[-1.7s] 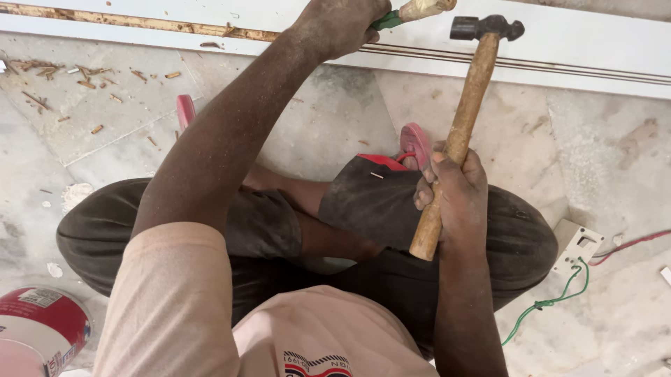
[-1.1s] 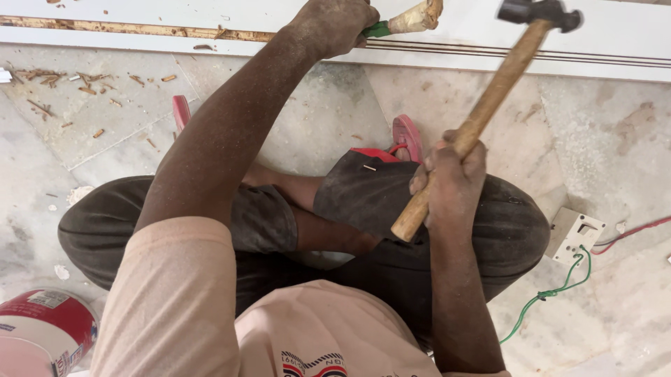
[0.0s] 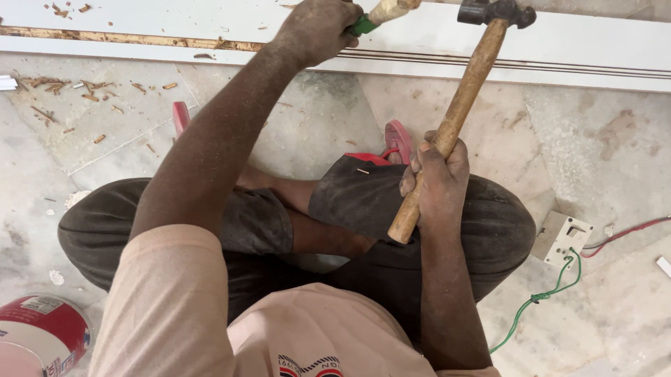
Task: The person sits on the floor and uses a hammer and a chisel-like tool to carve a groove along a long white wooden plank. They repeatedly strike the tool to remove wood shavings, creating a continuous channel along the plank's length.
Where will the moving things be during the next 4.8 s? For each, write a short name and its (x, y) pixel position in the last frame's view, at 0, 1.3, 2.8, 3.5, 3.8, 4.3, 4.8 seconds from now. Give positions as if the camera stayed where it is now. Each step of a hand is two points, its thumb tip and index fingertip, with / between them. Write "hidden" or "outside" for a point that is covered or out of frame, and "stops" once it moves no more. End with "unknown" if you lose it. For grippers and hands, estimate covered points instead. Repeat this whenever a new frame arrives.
ball-peen hammer with wooden handle: (463, 102) (452, 96) (538, 112) (456, 108) (499, 99) (436, 110) (447, 112)
chisel with green and wooden handle: (363, 24) (359, 20) (366, 25) (385, 38) (387, 33) (374, 39) (312, 7)
left hand: (358, 42)/(354, 26) (364, 33)/(362, 7) (362, 36)/(363, 25) (365, 40)/(373, 40) (367, 39)/(375, 35) (357, 39)/(361, 42) (302, 22)/(299, 15)
right hand: (426, 146)/(426, 137) (419, 142)/(421, 132) (434, 150)/(446, 138) (422, 152)/(422, 145) (435, 150)/(438, 142) (419, 147)/(419, 143) (425, 144)/(422, 141)

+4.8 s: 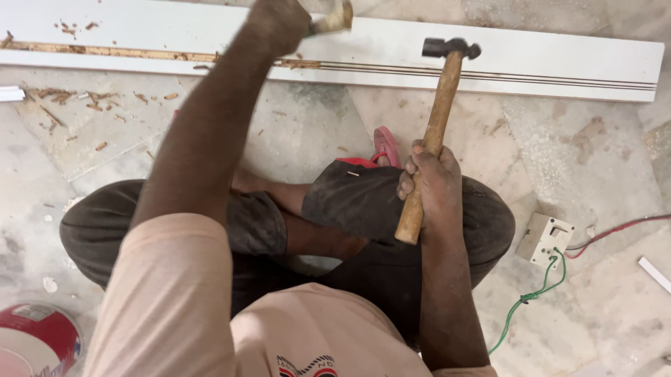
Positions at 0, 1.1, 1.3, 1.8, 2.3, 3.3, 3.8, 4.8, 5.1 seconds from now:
ball-peen hammer with wooden handle: (438, 120) (425, 116) (414, 121) (428, 110) (429, 107) (417, 92) (423, 90) (456, 110) (436, 118)
chisel with green and wooden handle: (309, 29) (359, 54) (319, 51) (369, 29) (366, 34) (364, 39) (366, 35) (370, 45) (378, 50)
left hand: (300, 43)/(297, 37) (343, 60)/(347, 53) (313, 52)/(309, 48) (372, 42)/(369, 17) (366, 47)/(366, 28) (364, 50)/(367, 30) (366, 47)/(366, 31) (361, 60)/(363, 51) (367, 63)/(369, 55)
right hand: (419, 150)/(416, 148) (406, 149)/(408, 144) (401, 149)/(398, 149) (406, 140)/(404, 140) (404, 142)/(403, 139) (394, 151)/(407, 143) (416, 140)/(427, 135) (423, 152)/(424, 148) (415, 153)/(415, 150)

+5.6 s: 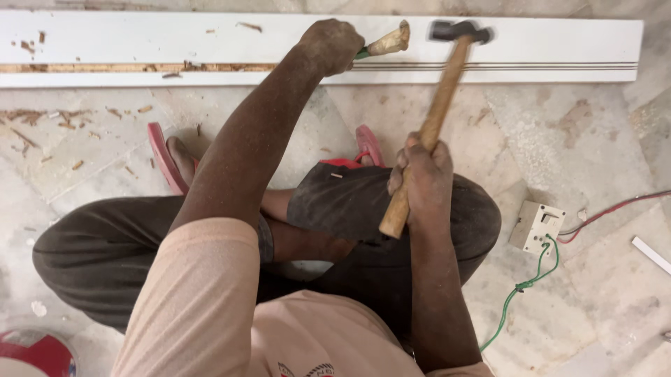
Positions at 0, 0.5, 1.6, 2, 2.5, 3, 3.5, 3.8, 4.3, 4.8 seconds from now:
ball-peen hammer with wooden handle: (438, 110) (424, 112) (421, 113) (413, 111) (417, 108) (414, 109) (415, 108) (414, 104) (412, 103) (423, 99)
chisel with green and wooden handle: (362, 52) (358, 49) (290, 19) (293, 44) (296, 51) (254, 14) (324, 9) (345, 11) (354, 23) (346, 20)
left hand: (348, 63)/(349, 54) (346, 61)/(347, 48) (279, 36)/(279, 34) (290, 66)/(278, 51) (286, 65)/(289, 53) (272, 24)/(248, 10) (336, 15)/(336, 5) (359, 19)/outside (362, 34)/(352, 21) (356, 32)/(347, 11)
right hand: (413, 136)/(408, 138) (404, 141)/(402, 142) (403, 140)/(399, 141) (396, 140)/(392, 140) (397, 142)/(396, 141) (396, 144)/(394, 140) (396, 142)/(395, 138) (395, 141)/(393, 137) (394, 140)/(392, 136) (398, 150)/(399, 138)

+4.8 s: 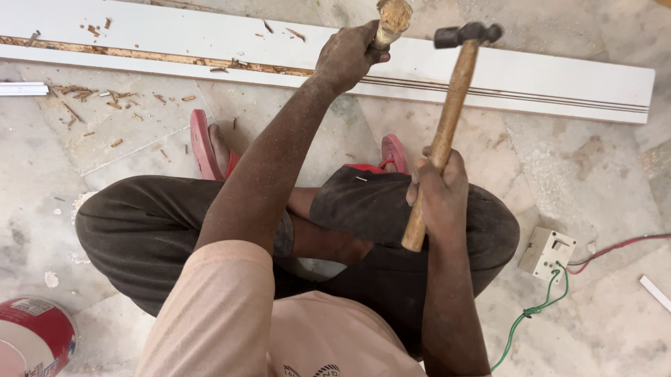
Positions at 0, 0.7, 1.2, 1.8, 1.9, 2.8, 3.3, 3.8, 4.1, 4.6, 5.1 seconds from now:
ball-peen hammer with wooden handle: (450, 117) (526, 105) (512, 119) (520, 121) (454, 124) (461, 130) (450, 125) (447, 120) (447, 116) (446, 114) (432, 111)
chisel with green and wooden handle: (382, 42) (386, 40) (382, 47) (396, 51) (400, 61) (392, 47) (387, 38) (390, 42) (391, 45) stops
left hand: (390, 53)/(383, 34) (390, 57)/(385, 37) (388, 56)/(384, 41) (395, 64)/(394, 51) (399, 70)/(399, 58) (359, 35)/(354, 33) (398, 45)/(392, 32) (398, 52)/(393, 36) (399, 53)/(392, 41) (400, 59)/(394, 42) (401, 57)/(397, 35)
right hand: (423, 162)/(423, 151) (474, 179)/(494, 144) (468, 169)/(480, 159) (451, 162)/(461, 153) (421, 164)/(428, 154) (437, 156)/(433, 155) (423, 155)/(423, 150) (418, 153)/(420, 148) (418, 152)/(420, 146) (417, 156)/(421, 145) (409, 162)/(425, 146)

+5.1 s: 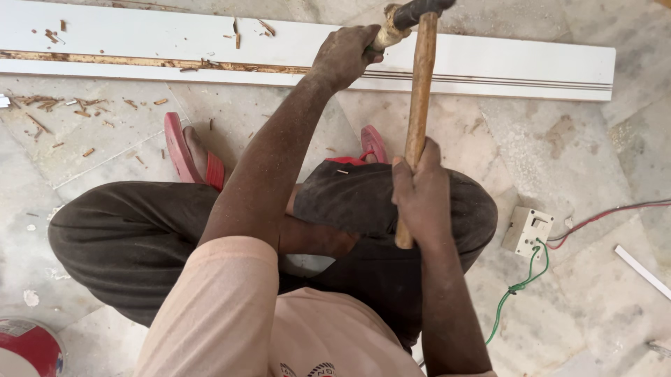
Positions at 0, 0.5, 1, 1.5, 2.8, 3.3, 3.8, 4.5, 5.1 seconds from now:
ball-peen hammer with wooden handle: (418, 105) (534, 121) (452, 124) (450, 130) (470, 126) (481, 128) (469, 110) (461, 119) (459, 118)
chisel with green and wooden handle: (377, 44) (382, 46) (385, 53) (386, 67) (328, 55) (332, 87) (284, 72) (197, 76) (196, 76)
left hand: (384, 53)/(379, 31) (388, 53)/(380, 42) (387, 62)/(381, 56) (385, 77)/(382, 65) (343, 69)/(345, 40) (325, 88)/(327, 80) (286, 56)/(286, 53) (204, 88)/(199, 68) (206, 88)/(198, 71)
right hand: (399, 156)/(414, 140) (450, 166)/(498, 138) (469, 163)/(477, 144) (427, 164)/(425, 159) (446, 156)/(446, 148) (479, 139)/(459, 138) (457, 143)/(448, 138) (441, 147)/(441, 143) (440, 149)/(439, 143)

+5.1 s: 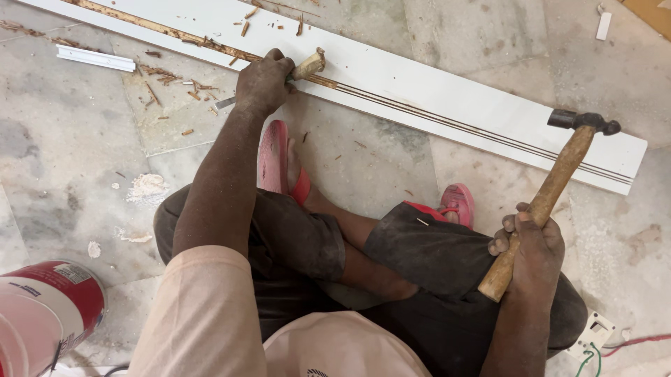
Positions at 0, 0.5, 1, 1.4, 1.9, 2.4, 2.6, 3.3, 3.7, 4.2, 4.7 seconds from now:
ball-peen hammer with wooden handle: (551, 191) (545, 182) (547, 179) (548, 176) (544, 174) (543, 168) (544, 141) (502, 131) (505, 133) (496, 135) (487, 136)
chisel with green and wooden handle: (288, 78) (309, 78) (404, 54) (405, 59) (408, 62) (412, 66) (415, 64) (420, 67) stops
left hand: (294, 91)/(291, 73) (315, 90)/(310, 76) (413, 60)/(406, 56) (416, 68)/(403, 51) (417, 72)/(413, 43) (420, 74)/(415, 34) (421, 75)/(413, 38) (424, 80)/(417, 44) (422, 80)/(416, 43) (424, 82)/(420, 43) (426, 81)/(420, 57)
right hand: (523, 215)/(520, 208) (519, 213)/(515, 202) (519, 209)/(516, 199) (521, 208)/(516, 199) (516, 208)/(514, 198) (510, 206)/(512, 194) (495, 200)/(505, 183) (467, 190)/(478, 174) (468, 194)/(479, 177) (463, 196)/(471, 180) (455, 197)/(462, 183)

